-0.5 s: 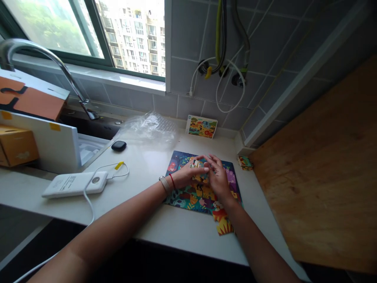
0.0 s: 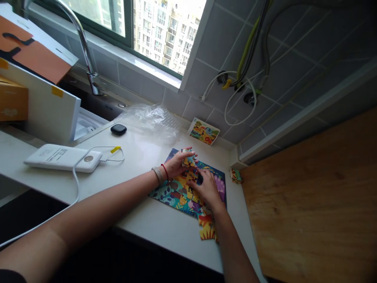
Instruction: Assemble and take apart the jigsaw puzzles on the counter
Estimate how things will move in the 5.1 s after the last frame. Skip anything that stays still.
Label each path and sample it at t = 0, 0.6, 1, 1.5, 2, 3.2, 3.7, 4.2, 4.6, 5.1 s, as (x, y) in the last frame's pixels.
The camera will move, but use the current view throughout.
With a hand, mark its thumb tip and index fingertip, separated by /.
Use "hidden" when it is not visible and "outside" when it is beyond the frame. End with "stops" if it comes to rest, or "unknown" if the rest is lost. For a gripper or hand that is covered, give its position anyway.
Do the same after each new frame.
stack of yellow-orange puzzle pieces: (188, 158) (189, 159) (195, 170) (190, 164) (187, 161) (184, 157) stops
yellow puzzle pieces: (190, 184) (190, 184) (190, 184) (190, 184) (196, 188) (190, 179) (179, 183) (178, 184) (177, 185) (189, 177)
left hand: (195, 153)/(192, 148) (196, 151)/(195, 149) (204, 164)/(204, 162) (201, 162)/(198, 155) (198, 156)/(194, 152) (192, 149)/(189, 147) (193, 148)/(189, 147) (193, 149)/(188, 148) (193, 149)/(188, 148) (194, 148)/(191, 150)
right hand: (188, 180)/(193, 167) (204, 168)/(206, 168) (207, 168)/(208, 170) (195, 197)/(196, 183) (191, 187)/(194, 185) (184, 179)/(190, 178) (173, 187)/(179, 175) (172, 190)/(177, 177) (171, 193)/(177, 181) (182, 181)/(189, 169)

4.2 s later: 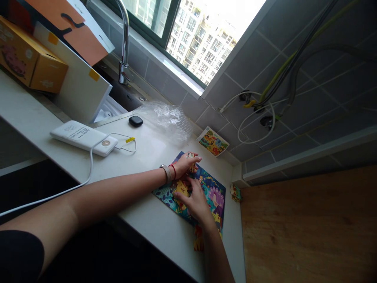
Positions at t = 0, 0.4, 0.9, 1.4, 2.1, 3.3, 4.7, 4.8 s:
stack of yellow-orange puzzle pieces: (192, 162) (192, 163) (194, 164) (200, 177) (201, 178) (203, 183) (202, 172) (203, 169)
yellow puzzle pieces: (183, 189) (181, 190) (196, 184) (203, 186) hidden hidden hidden hidden
left hand: (203, 158)/(198, 155) (203, 158)/(198, 155) (205, 157)/(201, 158) (214, 179)/(212, 182) (213, 184)/(212, 181) (210, 200)/(218, 188) (207, 184)/(212, 175) (205, 179)/(213, 171)
right hand: (175, 192)/(181, 181) (174, 196)/(181, 184) (187, 187)/(195, 176) (193, 183)/(204, 170) (191, 185)/(207, 167) (194, 187)/(205, 171) (200, 190)/(223, 170) (210, 195)/(225, 177)

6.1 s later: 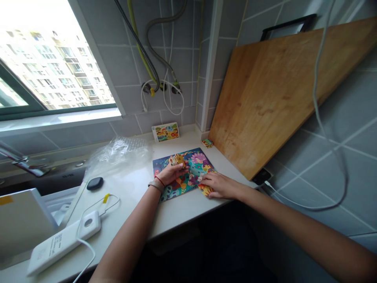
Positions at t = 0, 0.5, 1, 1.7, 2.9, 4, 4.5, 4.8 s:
stack of yellow-orange puzzle pieces: (176, 161) (177, 161) (177, 161) (176, 161) (177, 163) (179, 165) (181, 165) (182, 167)
orange and red puzzle section: (207, 186) (215, 174) (215, 178) (216, 175) (191, 157) hidden hidden hidden
right hand: (208, 198)/(199, 185) (214, 178)/(207, 164) (220, 190)/(211, 176) (220, 183)/(214, 174) (194, 167)/(190, 157) (178, 176)/(173, 158) (178, 175)/(174, 157) (178, 174)/(174, 161)

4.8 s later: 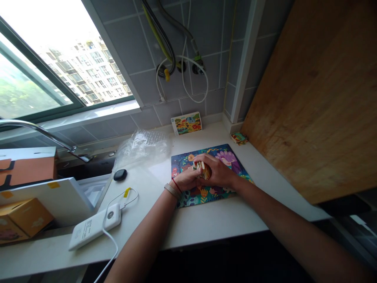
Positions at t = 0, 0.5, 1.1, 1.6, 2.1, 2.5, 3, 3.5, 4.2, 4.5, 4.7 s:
stack of yellow-orange puzzle pieces: (203, 169) (234, 148) (246, 145) (249, 147) stops
bunch of dark blue puzzle pieces: hidden hidden hidden hidden hidden (212, 151) (212, 151) (216, 149) (220, 147) (220, 144) (221, 142)
dark blue puzzle piece: hidden hidden hidden hidden hidden (187, 159) (187, 159) (187, 156) (187, 156) (182, 151) (183, 149)
left hand: (201, 170)/(208, 168) (205, 161)/(211, 162) (202, 159)/(210, 163) (183, 149)/(190, 150) (182, 148)/(188, 149) (187, 157)/(186, 151) (189, 158)/(187, 154) (189, 158)/(188, 152) (190, 158)/(188, 151) (188, 152)/(182, 146) (188, 151)/(182, 145)
right hand: (198, 179)/(193, 163) (230, 158)/(224, 147) (247, 154)/(239, 146) (251, 158)/(239, 147) (234, 148)/(229, 140) (208, 150)/(209, 145) (210, 153)/(209, 147) (213, 149)/(211, 146) (216, 148)/(212, 146) (216, 146)/(213, 142) (215, 143)/(215, 140)

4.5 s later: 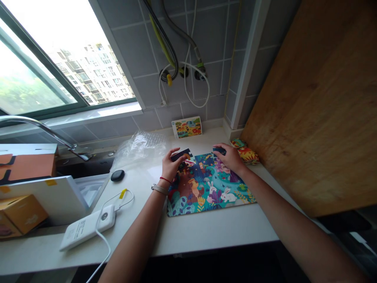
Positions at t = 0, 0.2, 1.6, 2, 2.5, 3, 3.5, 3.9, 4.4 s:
bunch of dark blue puzzle pieces: (219, 150) (220, 148) (204, 159) (203, 162) (210, 154) (214, 152) (213, 152) stops
dark blue puzzle piece: (181, 155) (181, 153) (191, 161) hidden hidden hidden hidden hidden hidden
left hand: (187, 156)/(181, 150) (187, 155)/(181, 149) (192, 157)/(193, 153) (195, 160)/(197, 151) (193, 159)/(193, 153) (204, 177)/(198, 157) (202, 172)/(198, 154) (194, 163)/(189, 151) (196, 163)/(191, 151)
right hand: (215, 152)/(212, 148) (214, 149)/(214, 146) (199, 161)/(203, 160) (196, 164)/(202, 160) (206, 154)/(211, 153) (213, 148)/(218, 149) (215, 147)/(219, 148) (214, 148)/(217, 148) (206, 154)/(211, 154)

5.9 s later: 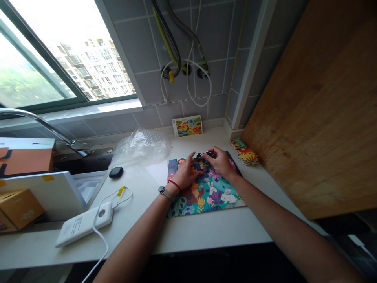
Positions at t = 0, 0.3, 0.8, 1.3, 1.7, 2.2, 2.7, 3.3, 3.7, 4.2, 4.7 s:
left hand: (202, 172)/(196, 152) (200, 171)/(197, 153) (201, 169)/(197, 154) (199, 167)/(198, 160) (199, 166)/(197, 163) (196, 170)/(198, 158) (191, 169)/(192, 152) (196, 169)/(196, 156) (190, 183)/(195, 169) (193, 171)/(194, 169) (194, 184)/(197, 169)
right hand: (201, 155)/(206, 153) (207, 150)/(211, 149) (206, 152)/(209, 150) (207, 150)/(211, 148) (207, 151)/(210, 149) (198, 162)/(202, 160) (200, 160)/(201, 157) (200, 160)/(200, 156) (201, 159)/(202, 155) (199, 163)/(199, 157) (201, 159)/(202, 154)

